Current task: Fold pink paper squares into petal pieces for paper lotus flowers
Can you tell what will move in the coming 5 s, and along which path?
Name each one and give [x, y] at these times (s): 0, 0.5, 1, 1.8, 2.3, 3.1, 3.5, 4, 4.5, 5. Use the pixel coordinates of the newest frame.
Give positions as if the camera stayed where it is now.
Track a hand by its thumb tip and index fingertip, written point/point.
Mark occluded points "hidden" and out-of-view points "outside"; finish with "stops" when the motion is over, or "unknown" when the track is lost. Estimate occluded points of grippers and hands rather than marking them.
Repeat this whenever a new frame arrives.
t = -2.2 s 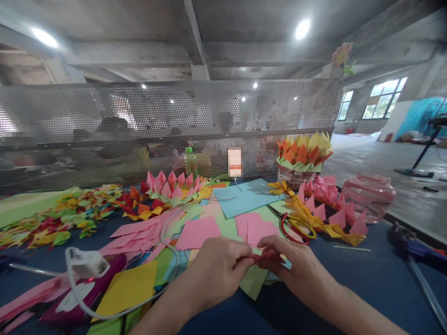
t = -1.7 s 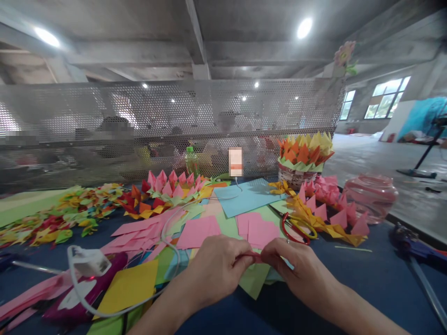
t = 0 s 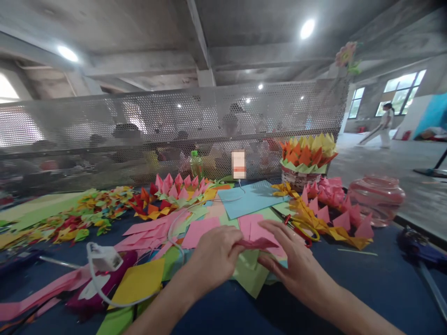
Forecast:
folded pink paper petal: [257, 244] [244, 207] stops
pink paper square: [265, 231] [265, 231] [266, 243] [263, 240] [260, 239] [240, 233] [240, 235] [241, 238] stops
left hand: [244, 243]/[240, 253] [239, 205]/[238, 201] [238, 200]/[237, 195] [246, 248]/[245, 252] [243, 246]/[243, 244] [236, 235]/[233, 238] [237, 235]/[232, 238] [239, 239]/[231, 243] stops
right hand: [265, 254]/[260, 228] [271, 244]/[268, 243] [273, 246]/[266, 240] [279, 248]/[268, 242] [273, 232]/[271, 235] [261, 226]/[263, 214] [260, 228]/[262, 215] [260, 228]/[263, 212] [259, 231]/[264, 211] [262, 230]/[260, 224]

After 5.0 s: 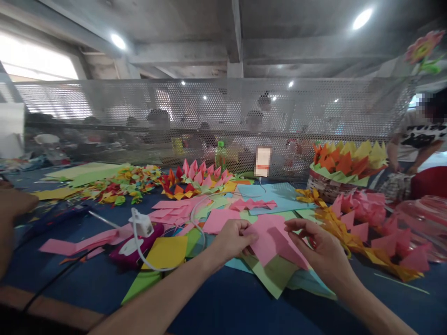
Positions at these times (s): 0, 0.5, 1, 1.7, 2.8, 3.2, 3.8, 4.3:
pink paper square: [267, 237] [266, 233] [269, 247] [267, 242] [271, 244] stops
left hand: [264, 238]/[256, 238] [266, 232]/[262, 233] [272, 245]/[266, 247] [269, 249]/[263, 249] [277, 242]/[273, 250] [277, 241]/[272, 252] [278, 242]/[273, 252] [278, 252]/[272, 254]
right hand: [290, 232]/[287, 225] [288, 242]/[277, 223] [283, 248]/[273, 246] [276, 251]/[276, 247] [279, 238]/[277, 234] [280, 238]/[283, 248] [280, 238]/[283, 248] [278, 240]/[280, 250]

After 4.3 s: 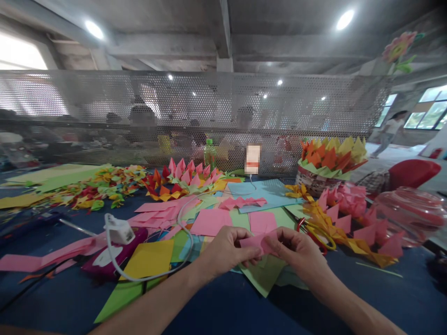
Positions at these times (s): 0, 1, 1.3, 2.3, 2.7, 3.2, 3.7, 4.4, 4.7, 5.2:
left hand: [266, 251]/[260, 253] [262, 258]/[259, 266] [261, 258]/[260, 264] [262, 268]/[259, 267] [260, 263]/[256, 263] [259, 262]/[252, 263] [253, 257]/[252, 257] [248, 251]/[247, 254] [250, 248]/[247, 249] [259, 246]/[252, 250]
right hand: [265, 238]/[269, 248] [265, 241]/[268, 251] [260, 248]/[272, 257] [260, 257]/[262, 253] [263, 254]/[261, 242] [266, 253]/[263, 236] [266, 248]/[265, 235] [268, 242]/[265, 231] stops

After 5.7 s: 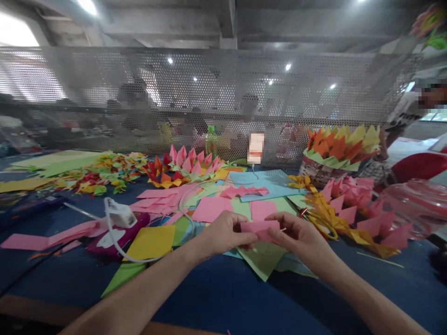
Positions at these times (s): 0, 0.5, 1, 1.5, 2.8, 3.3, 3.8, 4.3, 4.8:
pink paper square: [260, 230] [261, 232] [261, 230] [259, 236] [254, 245] [265, 256] [266, 255] [266, 253] [266, 249]
left hand: [263, 239]/[254, 242] [257, 242]/[252, 245] [260, 239]/[245, 246] [262, 225]/[254, 237] [255, 250]/[258, 226] [256, 250]/[265, 241] [249, 271]/[259, 279] [243, 273]/[252, 281] [247, 268]/[260, 274]
right hand: [269, 226]/[267, 221] [268, 229]/[267, 225] [271, 227]/[269, 222] [270, 228]/[267, 226] [265, 252]/[252, 253] [279, 264]/[274, 275] [268, 267]/[272, 269] [266, 256]/[275, 262] [269, 256]/[276, 260]

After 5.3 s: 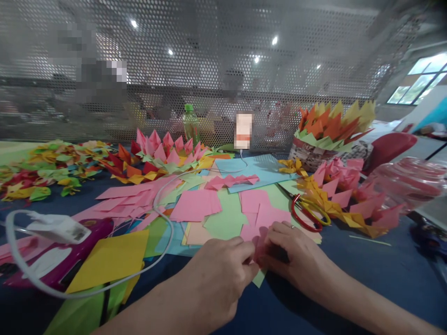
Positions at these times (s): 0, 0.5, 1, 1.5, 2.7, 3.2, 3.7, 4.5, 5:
pink paper square: [258, 246] [257, 247] [257, 249] [257, 248] [259, 244] [261, 245] [252, 218] [248, 230] [250, 228]
left hand: [235, 279]/[251, 282] [239, 282]/[254, 281] [234, 293]/[252, 289] [232, 295]/[241, 303] [234, 292]/[241, 296] [240, 287]/[246, 293] [246, 217]/[233, 207] [237, 227]/[232, 202] [241, 244]/[244, 254]
right hand: [263, 255]/[271, 259] [265, 254]/[264, 252] [272, 255]/[265, 249] [278, 256]/[267, 248] [271, 234]/[266, 225] [259, 237]/[250, 223] [267, 213]/[266, 214] [265, 237]/[259, 249] [257, 244]/[260, 243]

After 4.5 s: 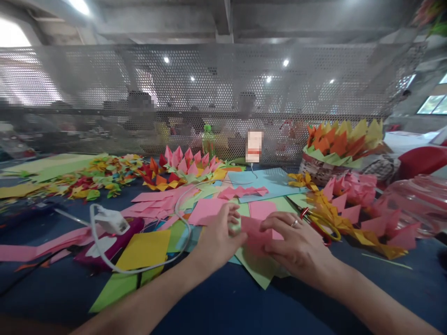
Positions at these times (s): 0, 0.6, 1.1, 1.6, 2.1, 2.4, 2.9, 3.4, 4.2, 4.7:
left hand: [245, 232]/[242, 210] [249, 248]/[252, 259] unknown
right hand: [271, 244]/[265, 255] [264, 251]/[267, 250] [260, 240]/[269, 244] [263, 240]/[270, 244] [264, 240]/[269, 239] [275, 240]/[268, 235] [262, 244]/[266, 233] [288, 237]/[268, 223] [271, 233]/[265, 235] [267, 248]/[260, 255]

